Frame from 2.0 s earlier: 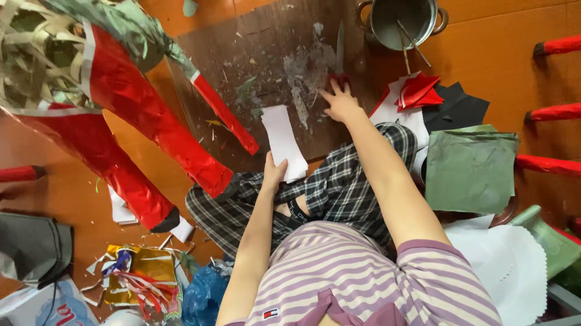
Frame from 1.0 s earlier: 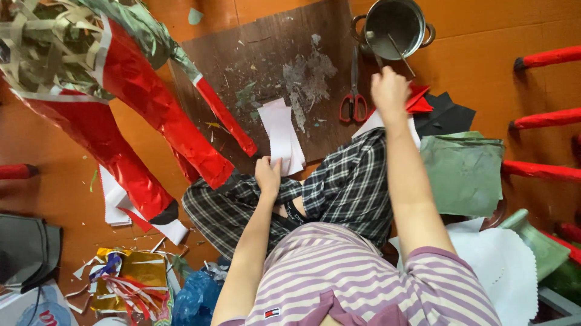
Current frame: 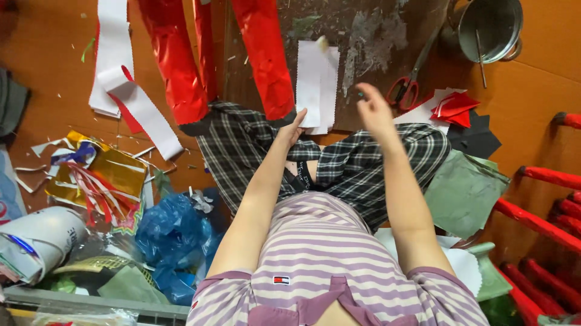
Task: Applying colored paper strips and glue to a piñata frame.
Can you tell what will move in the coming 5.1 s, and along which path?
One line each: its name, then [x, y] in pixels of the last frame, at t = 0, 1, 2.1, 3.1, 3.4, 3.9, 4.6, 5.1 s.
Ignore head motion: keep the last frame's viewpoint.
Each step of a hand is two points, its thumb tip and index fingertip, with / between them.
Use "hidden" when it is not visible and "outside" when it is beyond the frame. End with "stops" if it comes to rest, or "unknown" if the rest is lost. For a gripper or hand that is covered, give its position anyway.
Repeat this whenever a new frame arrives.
wooden glue brush: [338, 62] [323, 131] [340, 81] [455, 84] [496, 85] stops
red and white paper strip: [310, 83] [303, 78] [325, 93] [359, 124] [335, 140] [255, 90] outside outside
left hand: [307, 108]/[301, 102] [301, 112]/[304, 111] [297, 135]/[310, 123] [346, 120]/[352, 119] [317, 146]/[321, 143] [178, 105]/[195, 112] outside/[161, 2] outside
right hand: [362, 98]/[361, 83] [344, 159]/[339, 152] [350, 109]/[342, 98] [371, 117]/[371, 88] [346, 114]/[347, 105] [352, 44]/[344, 26] outside outside

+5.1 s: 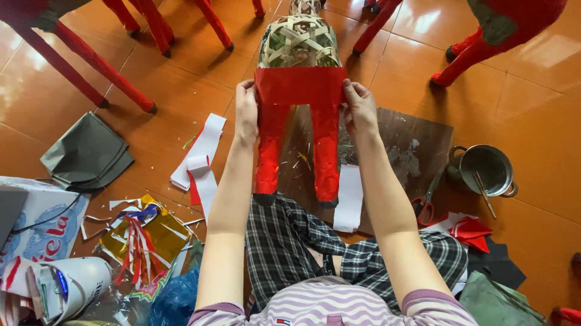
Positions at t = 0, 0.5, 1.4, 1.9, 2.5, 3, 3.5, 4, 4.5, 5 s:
wooden glue brush: [478, 181] [478, 181] [478, 181] [478, 181] [478, 181] [483, 174] [448, 167] [372, 153] [318, 162] [324, 219]
red and white paper strip: [300, 86] [302, 88] [273, 66] stops
red and white paper strip: hidden hidden hidden [345, 186] [338, 190] [329, 186] [327, 186] [316, 182] stops
woven horse frame with red legs: [298, 63] [304, 72] [296, 76] [263, 129] stops
left hand: [254, 83]/[258, 82] [258, 69]/[273, 88] [259, 137]/[283, 138] [322, 199]/[319, 203] [326, 205]/[323, 199] [322, 208]/[324, 200] [325, 204]/[321, 197] [316, 203]/[311, 195] [314, 208]/[305, 204] [311, 201]/[317, 203]
right hand: [347, 79]/[343, 88] [344, 81]/[340, 84] [340, 130]/[341, 120] [337, 208]/[339, 206] [452, 183]/[451, 187] [484, 189]/[490, 186] [433, 189]/[427, 185] [390, 184]/[384, 178] [335, 185]/[326, 180] [347, 245]/[339, 236]

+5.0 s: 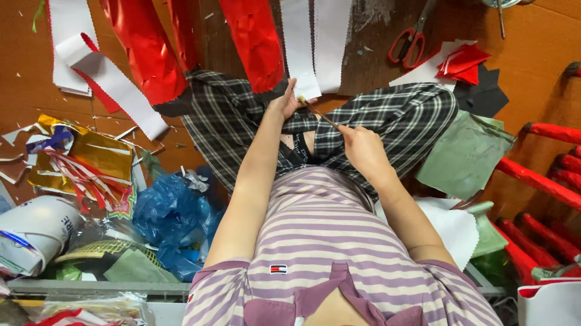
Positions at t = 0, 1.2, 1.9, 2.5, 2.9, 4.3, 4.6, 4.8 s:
wooden glue brush: [320, 115] [353, 59] [348, 70] [345, 79] stops
red and white paper strip: [299, 50] [300, 42] [341, 62] outside outside outside outside outside
woven horse frame with red legs: [191, 36] [191, 36] [191, 36] [191, 36] [191, 36] outside outside outside
left hand: [294, 74]/[301, 75] [292, 65]/[298, 66] [339, 72]/[337, 55] [119, 8]/[116, 9] outside outside outside outside
right hand: [349, 134]/[338, 125] [371, 80]/[367, 76] [351, 71]/[356, 59] outside outside outside outside outside

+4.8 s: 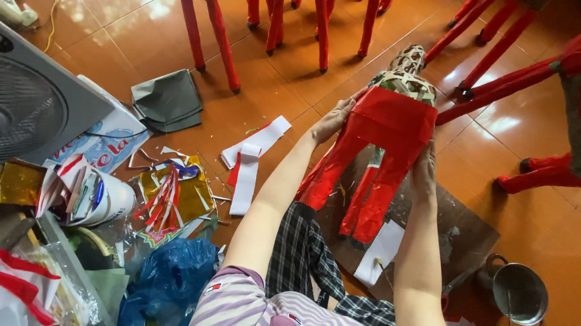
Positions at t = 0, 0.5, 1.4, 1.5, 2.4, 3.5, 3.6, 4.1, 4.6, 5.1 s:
wooden glue brush: [384, 272] [384, 272] [396, 238] [397, 233] [396, 193] [379, 247] [396, 242] [421, 214] [399, 250] [367, 280]
red and white paper strip: [395, 110] [394, 111] hidden hidden hidden hidden hidden hidden [386, 88] [386, 88]
red and white paper strip: hidden hidden [390, 213] [390, 213] [371, 209] [370, 217] [370, 218] [373, 216] [365, 220] [401, 226]
woven horse frame with red legs: [392, 118] [391, 119] [375, 139] stops
left hand: [362, 98]/[365, 91] [358, 99]/[366, 89] [348, 217]/[349, 214] [363, 228]/[360, 220] [355, 226]/[353, 220] [350, 222]/[350, 222] [351, 223]/[349, 223] [355, 224]/[355, 223] [353, 220]/[355, 221] [392, 222]/[403, 221]
right hand: [431, 139]/[434, 123] [422, 142]/[435, 127] [376, 262]/[391, 247] [381, 265]/[394, 249] [393, 222]/[389, 213] [375, 288]/[371, 277] [388, 281]/[384, 269] [399, 244]/[398, 230] [391, 274]/[387, 264] [373, 277]/[383, 266]

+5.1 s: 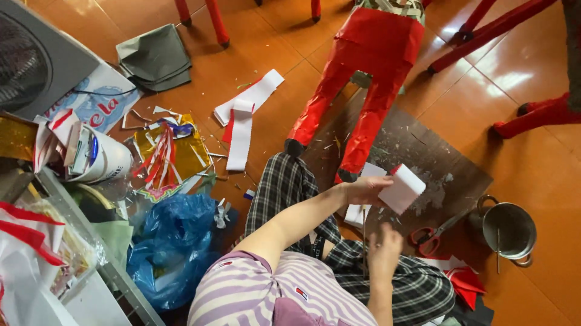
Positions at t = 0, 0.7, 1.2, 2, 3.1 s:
red and white paper strip: [401, 188] [393, 215] [391, 213] [396, 208] [451, 35]
left hand: [392, 185]/[404, 183] [388, 199]/[393, 182] [386, 208]/[393, 208] [390, 204]/[401, 195] outside
right hand: [373, 238]/[383, 228] [404, 216]/[407, 213] [399, 221]/[401, 216] [402, 217]/[407, 212] [461, 104]/[467, 88]

